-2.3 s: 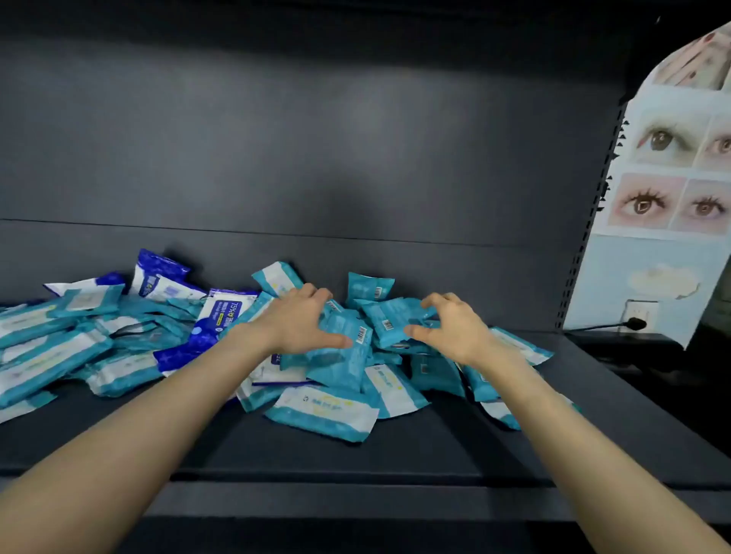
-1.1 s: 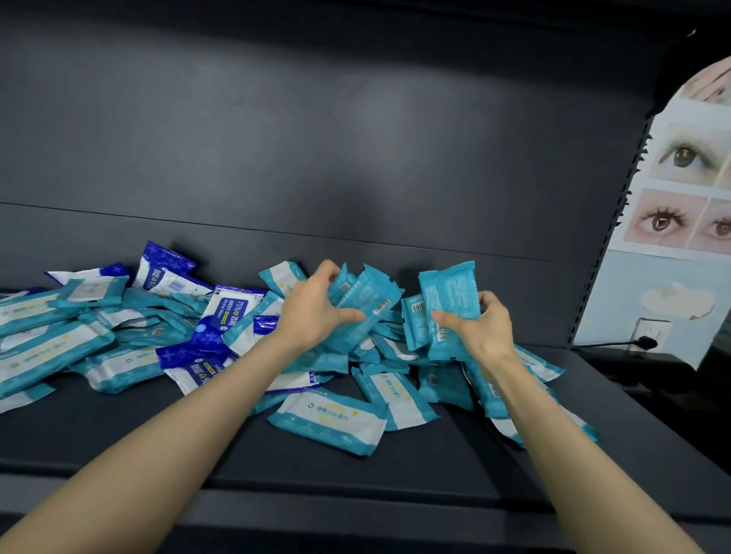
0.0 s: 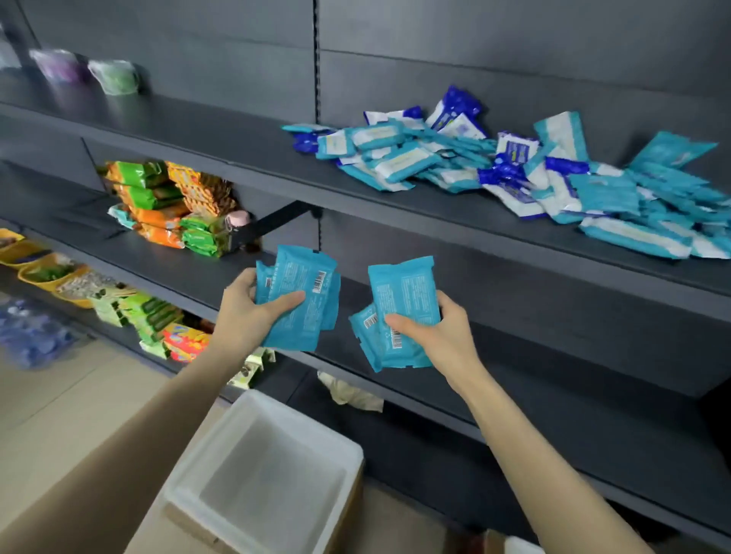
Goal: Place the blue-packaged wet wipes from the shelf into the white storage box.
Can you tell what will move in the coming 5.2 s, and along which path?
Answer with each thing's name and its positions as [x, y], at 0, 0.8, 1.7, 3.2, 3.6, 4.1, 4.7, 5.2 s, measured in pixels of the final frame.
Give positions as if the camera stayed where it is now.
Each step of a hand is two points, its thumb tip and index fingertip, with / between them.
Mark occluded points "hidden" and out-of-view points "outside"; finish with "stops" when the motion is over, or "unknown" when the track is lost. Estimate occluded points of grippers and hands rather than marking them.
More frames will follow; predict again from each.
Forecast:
bunch of teal wet wipe packs: [299, 297] [242, 419] [258, 442] hidden hidden hidden hidden hidden
bunch of teal wet wipe packs: [400, 314] [279, 415] [277, 441] hidden hidden hidden hidden hidden
bunch of teal and white wet wipe packs: [340, 143] [340, 143] [340, 143] [340, 143] [340, 143] [371, 136] [374, 135] [357, 144]
bunch of teal and white wet wipe packs: [377, 135] [377, 135] [377, 135] [377, 135] [377, 135] [415, 117] [405, 142] [397, 136]
left hand: [304, 293]/[285, 278] [245, 410]/[244, 400] [245, 439]/[254, 432] [328, 134]/[331, 118] [372, 127]/[352, 115] [361, 134]/[340, 108] [375, 129]/[359, 127] [354, 145]/[321, 134]
right hand: [388, 319]/[404, 295] [281, 429]/[296, 423] [284, 465]/[296, 457] [374, 144]/[398, 126] [407, 120]/[438, 114] [410, 124]/[418, 128] [400, 151]/[408, 156] [400, 148]/[427, 141]

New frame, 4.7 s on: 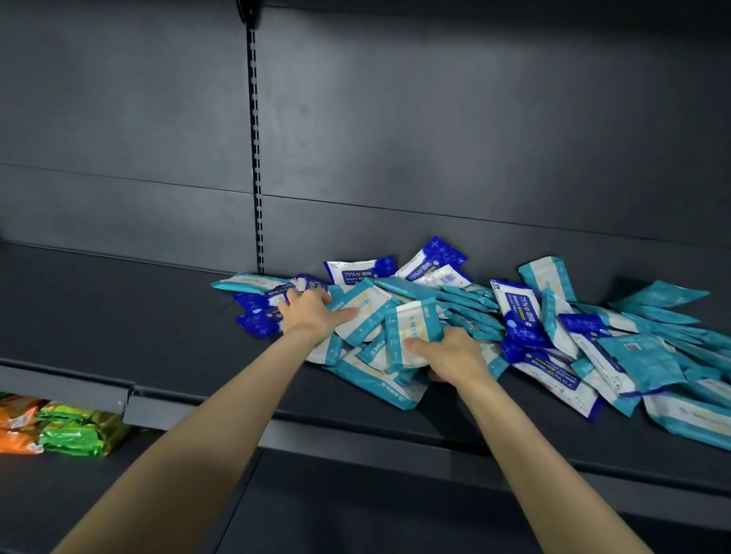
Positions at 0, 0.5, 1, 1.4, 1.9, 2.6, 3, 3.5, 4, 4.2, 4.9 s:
bunch of teal and white wet wipe packs: [358, 313] [340, 332] [308, 325] [200, 537] outside outside outside outside hidden hidden hidden
bunch of teal and white wet wipe packs: [412, 332] [402, 329] [400, 325] outside outside outside outside outside hidden hidden hidden
left hand: [358, 305]/[330, 297] [335, 332]/[279, 313] [317, 317]/[295, 306] [211, 488]/[214, 456] outside outside outside outside outside/[319, 474] [409, 473]/[406, 404] [444, 350]/[424, 320]
right hand: [403, 339]/[414, 344] [402, 335]/[433, 322] [405, 335]/[426, 318] [340, 515]/[351, 484] outside outside outside outside outside/[471, 511] [544, 484]/[556, 431] [496, 351]/[498, 323]

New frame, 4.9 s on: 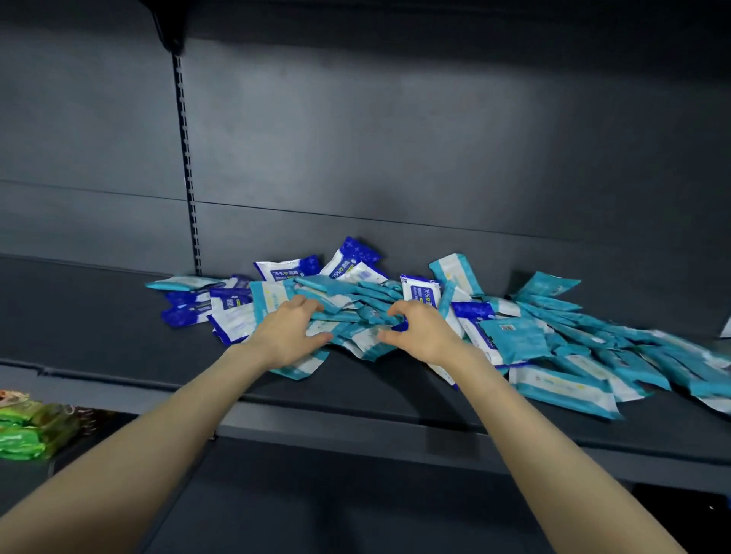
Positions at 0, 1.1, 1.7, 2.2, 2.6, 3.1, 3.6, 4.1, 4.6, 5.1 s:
bunch of teal wet wipe packs: [323, 295] [333, 297] [323, 301] [312, 305] [308, 304] [289, 262] [101, 365] outside outside outside
bunch of teal wet wipe packs: [377, 299] [377, 293] [368, 290] [363, 298] [359, 304] [369, 266] [235, 370] outside outside outside
left hand: [332, 332]/[321, 307] [335, 288]/[302, 273] [337, 310]/[293, 292] [314, 300]/[298, 293] [315, 300]/[292, 288] [296, 257]/[276, 249] [112, 353]/[103, 329] outside outside outside
right hand: [376, 332]/[387, 309] [372, 303]/[391, 285] [383, 299]/[385, 297] [363, 295]/[373, 298] [357, 307]/[364, 305] [367, 270]/[383, 260] [241, 367]/[264, 350] outside outside outside

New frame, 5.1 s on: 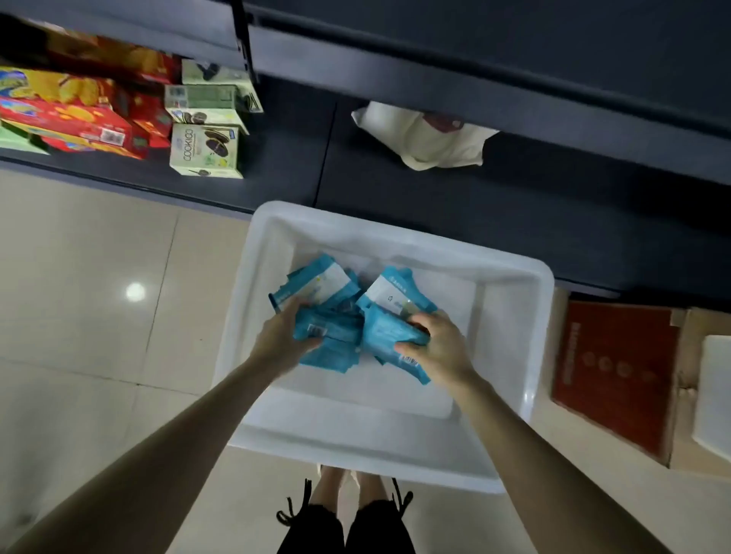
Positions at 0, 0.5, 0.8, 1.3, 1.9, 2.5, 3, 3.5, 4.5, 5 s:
bunch of teal wet wipe packs: [328, 337] [317, 369] stops
bunch of teal wet wipe packs: [394, 340] [399, 382] stops
left hand: [326, 336]/[310, 307] [312, 341]/[303, 314] [395, 334]/[387, 266] unknown
right hand: [394, 345]/[401, 322] [418, 354]/[424, 327] [524, 354]/[525, 300] unknown

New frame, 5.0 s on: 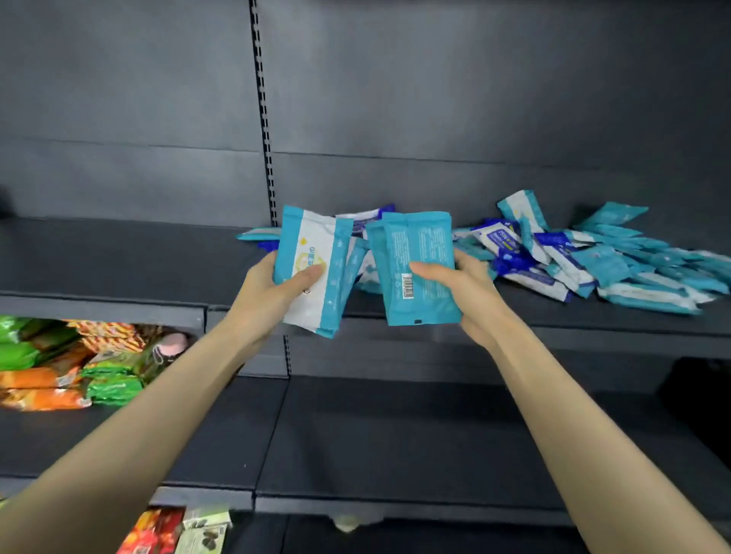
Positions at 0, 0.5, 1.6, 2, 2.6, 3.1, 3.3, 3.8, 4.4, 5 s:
bunch of teal and white wet wipe packs: [316, 270] [253, 494] outside outside outside hidden hidden hidden hidden hidden
bunch of teal wet wipe packs: [416, 268] [328, 491] outside outside outside hidden hidden hidden hidden hidden
left hand: [320, 269]/[315, 258] [261, 492]/[262, 479] outside outside [323, 537]/[330, 487] [403, 352]/[403, 279] [465, 315]/[462, 250] [622, 275]/[602, 235] [610, 231]/[587, 204] [558, 206]/[523, 184]
right hand: [409, 264]/[410, 251] [328, 494]/[333, 465] outside outside [379, 536]/[382, 496] [513, 365]/[518, 307] [578, 323]/[581, 274] [698, 285]/[692, 252] [656, 238]/[658, 209] [610, 207]/[614, 209]

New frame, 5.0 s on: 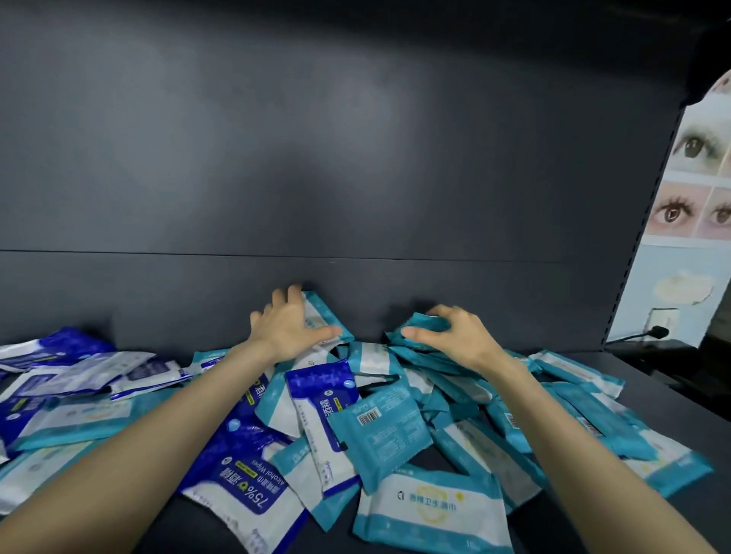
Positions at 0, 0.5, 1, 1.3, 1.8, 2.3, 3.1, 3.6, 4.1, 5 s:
bunch of teal and white wet wipe packs: [323, 320] [333, 331] [362, 352] [362, 362] [365, 372] [371, 361] [299, 423] hidden hidden outside
bunch of teal and white wet wipe packs: [420, 332] [413, 341] [423, 347] [421, 348] [417, 343] [429, 330] [497, 395] outside hidden outside
left hand: [339, 325]/[299, 289] [335, 319]/[318, 308] [364, 338]/[338, 337] [384, 352]/[347, 351] [382, 363]/[361, 358] [384, 360]/[368, 346] [316, 442]/[264, 414] unknown
right hand: [403, 328]/[421, 323] [402, 325]/[421, 331] [413, 340]/[434, 337] [409, 353]/[437, 337] [410, 351]/[415, 339] [417, 340]/[437, 314] [481, 410]/[502, 368] unknown

